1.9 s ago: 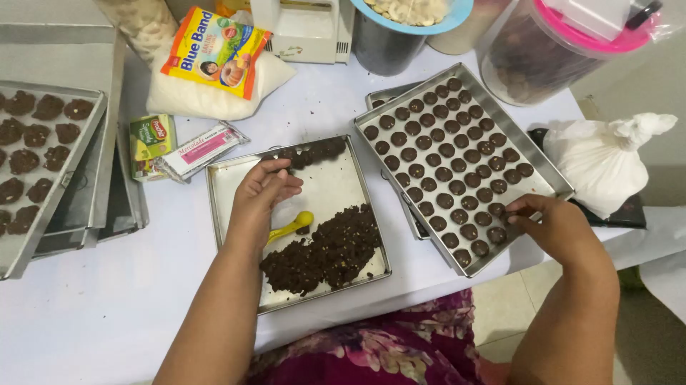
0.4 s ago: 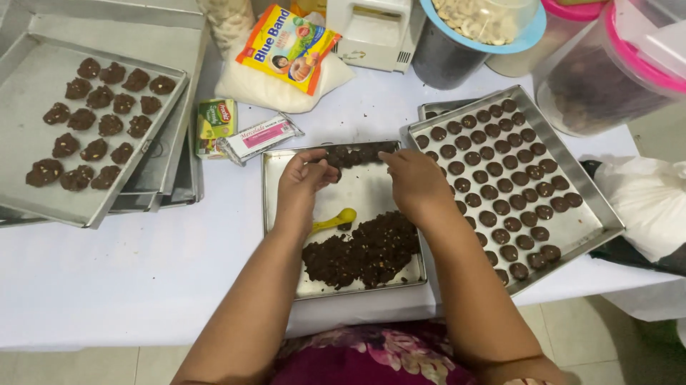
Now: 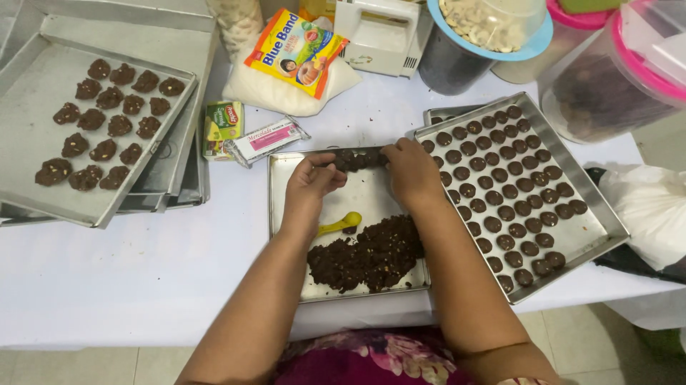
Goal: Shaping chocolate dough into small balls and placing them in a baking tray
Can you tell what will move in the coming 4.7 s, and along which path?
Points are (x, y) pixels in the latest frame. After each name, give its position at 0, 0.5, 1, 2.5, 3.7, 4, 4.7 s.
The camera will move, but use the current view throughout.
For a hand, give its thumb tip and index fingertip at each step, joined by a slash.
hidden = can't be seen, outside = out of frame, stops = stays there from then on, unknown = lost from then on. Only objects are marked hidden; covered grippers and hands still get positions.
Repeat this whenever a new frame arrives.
chocolate dough ball: hidden (387, 168) (375, 165) (360, 182) stops
left hand: (332, 166)/(333, 157) (340, 172)/(343, 163) (344, 173)/(347, 164) (356, 178)/(358, 173) stops
right hand: (391, 164)/(384, 154) (386, 173)/(382, 158) (371, 171)/(373, 159) (357, 187)/(356, 167) (362, 184)/(360, 166) (360, 187)/(364, 163) (362, 180)/(361, 169)

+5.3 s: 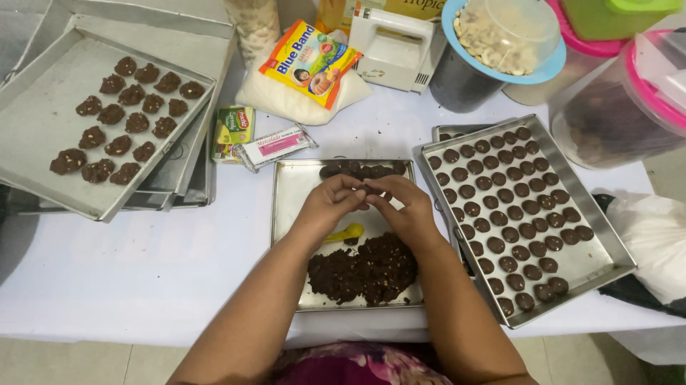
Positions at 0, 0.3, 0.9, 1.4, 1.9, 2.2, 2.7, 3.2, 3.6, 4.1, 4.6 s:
chocolate dough ball: (367, 194) (367, 191) (365, 195) (364, 194) (365, 194) (366, 196) (365, 195) (367, 194) (365, 192) (412, 202) (598, 254)
left hand: (367, 194)/(367, 187) (366, 192)/(364, 188) (363, 192)/(364, 187) (366, 194)/(363, 187) (363, 188)/(364, 182) (367, 195)/(367, 188) (366, 193)/(363, 186) (367, 195)/(364, 187) (367, 196)/(364, 182) (352, 184)/(354, 176) (350, 185)/(354, 179)
right hand: (367, 195)/(369, 177) (366, 198)/(365, 176) (368, 193)/(365, 180) (365, 200)/(367, 180) (367, 197)/(368, 181) (364, 199)/(365, 182) (365, 197)/(365, 179) (365, 199)/(364, 181) (368, 198)/(367, 184) (413, 208)/(417, 191) (601, 258)/(607, 248)

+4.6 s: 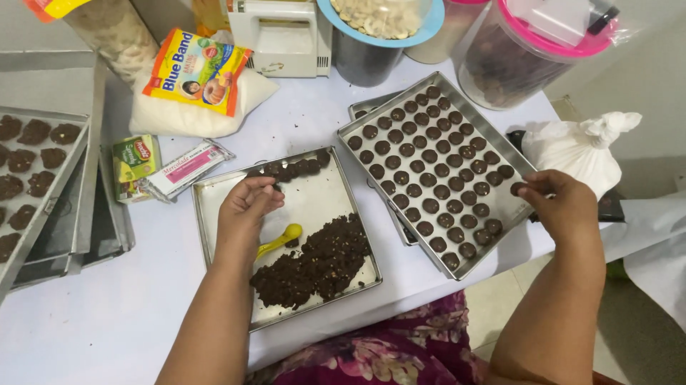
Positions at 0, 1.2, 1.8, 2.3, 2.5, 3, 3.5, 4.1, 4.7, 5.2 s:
chocolate dough ball: (518, 189) (478, 202) stops
chocolate dough ball: hidden (307, 167) (307, 167) (316, 169) (312, 169) (298, 193) (291, 193) stops
left hand: (270, 189)/(273, 182) (261, 188)/(260, 176) (263, 189)/(263, 177) (264, 187)/(267, 177) (269, 188)/(271, 177) (293, 199)/(290, 186) (290, 198)/(289, 191) (291, 196)/(291, 189) stops
right hand: (521, 192)/(524, 181) (388, 173)/(381, 165) (320, 177)/(309, 162) (323, 178)/(317, 165) (324, 175)/(322, 168) (298, 190)/(293, 184) (293, 203)/(286, 183) (287, 199)/(282, 184) (290, 200)/(285, 179) (291, 201)/(282, 179)

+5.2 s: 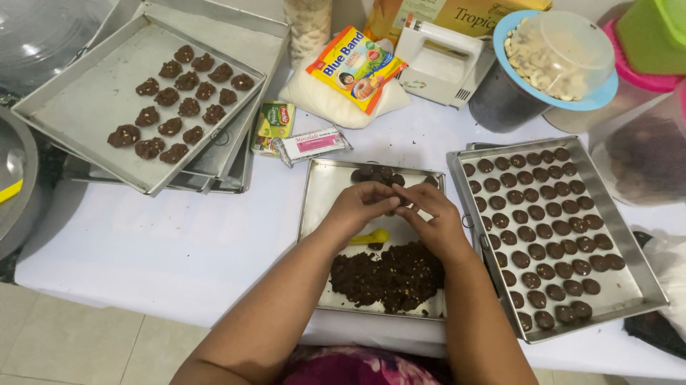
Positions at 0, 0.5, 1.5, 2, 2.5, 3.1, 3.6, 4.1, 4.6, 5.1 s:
chocolate dough ball: (400, 200) (397, 199) (397, 198) (399, 199) (398, 198) (397, 200) (397, 200) (484, 231) (623, 278) (606, 282)
left hand: (403, 202)/(398, 195) (402, 205)/(398, 195) (401, 200)/(397, 193) (398, 202)/(394, 194) (401, 202)/(399, 194) (400, 202)/(396, 196) (396, 196)/(396, 193) (389, 192)/(390, 187) stops
right hand: (396, 209)/(398, 185) (396, 208)/(398, 185) (399, 206)/(403, 179) (395, 208)/(398, 185) (397, 208)/(399, 186) (391, 211)/(394, 185) (394, 207)/(398, 187) (478, 240)/(479, 223) (623, 280)/(634, 275) (612, 282)/(611, 280)

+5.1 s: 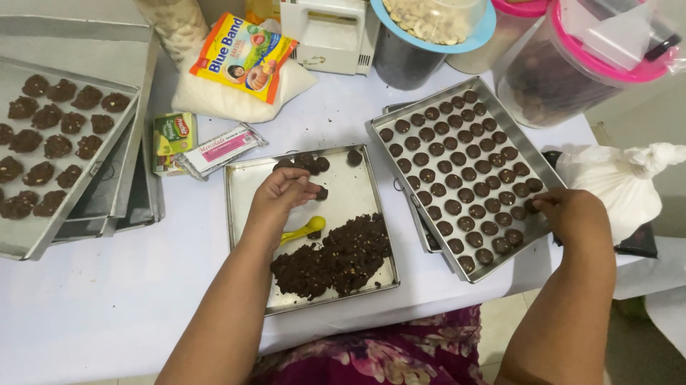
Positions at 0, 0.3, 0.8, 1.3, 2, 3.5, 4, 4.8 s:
chocolate dough ball: (320, 194) (320, 194) (320, 194) (327, 188) (328, 178) (320, 183) stops
left hand: (305, 178)/(308, 177) (292, 176)/(295, 168) (284, 174)/(284, 164) (287, 173)/(287, 164) (298, 174)/(298, 165) (321, 186)/(318, 176) stops
right hand: (537, 205)/(537, 202) (532, 172)/(529, 164) (329, 191)/(324, 182) (323, 195)/(319, 182) (324, 192)/(322, 171) (320, 190)/(316, 174) (321, 191)/(316, 166) (323, 186)/(319, 167)

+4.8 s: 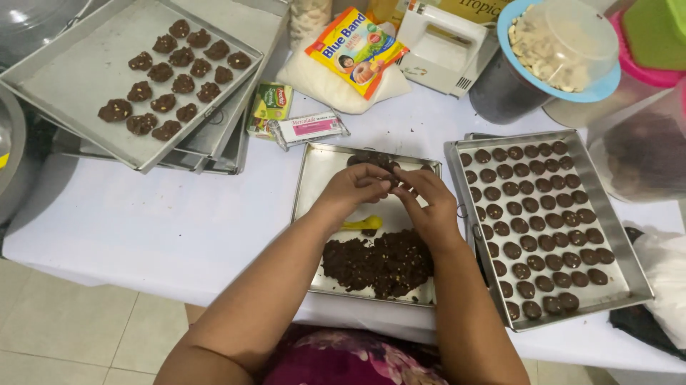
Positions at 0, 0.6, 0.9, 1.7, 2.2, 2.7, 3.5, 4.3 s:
chocolate dough ball: (393, 182) (394, 185) (393, 184) (410, 187) (618, 247) (612, 271) stops
chocolate dough ball: (426, 169) (426, 169) (426, 169) (426, 169) (426, 169) (426, 169) (426, 169) (403, 179)
left hand: (391, 185)/(389, 177) (390, 184)/(391, 178) (393, 187)/(389, 181) (382, 171)/(387, 166) (376, 169)/(381, 165) (376, 168)/(380, 164) (371, 169)/(375, 160) (384, 178)/(384, 169)
right hand: (395, 188)/(397, 169) (387, 197)/(398, 166) (388, 195)/(389, 170) (408, 195)/(421, 170) (617, 251)/(628, 242) (617, 273)/(622, 269) (454, 201)/(451, 195) (405, 179)/(408, 160)

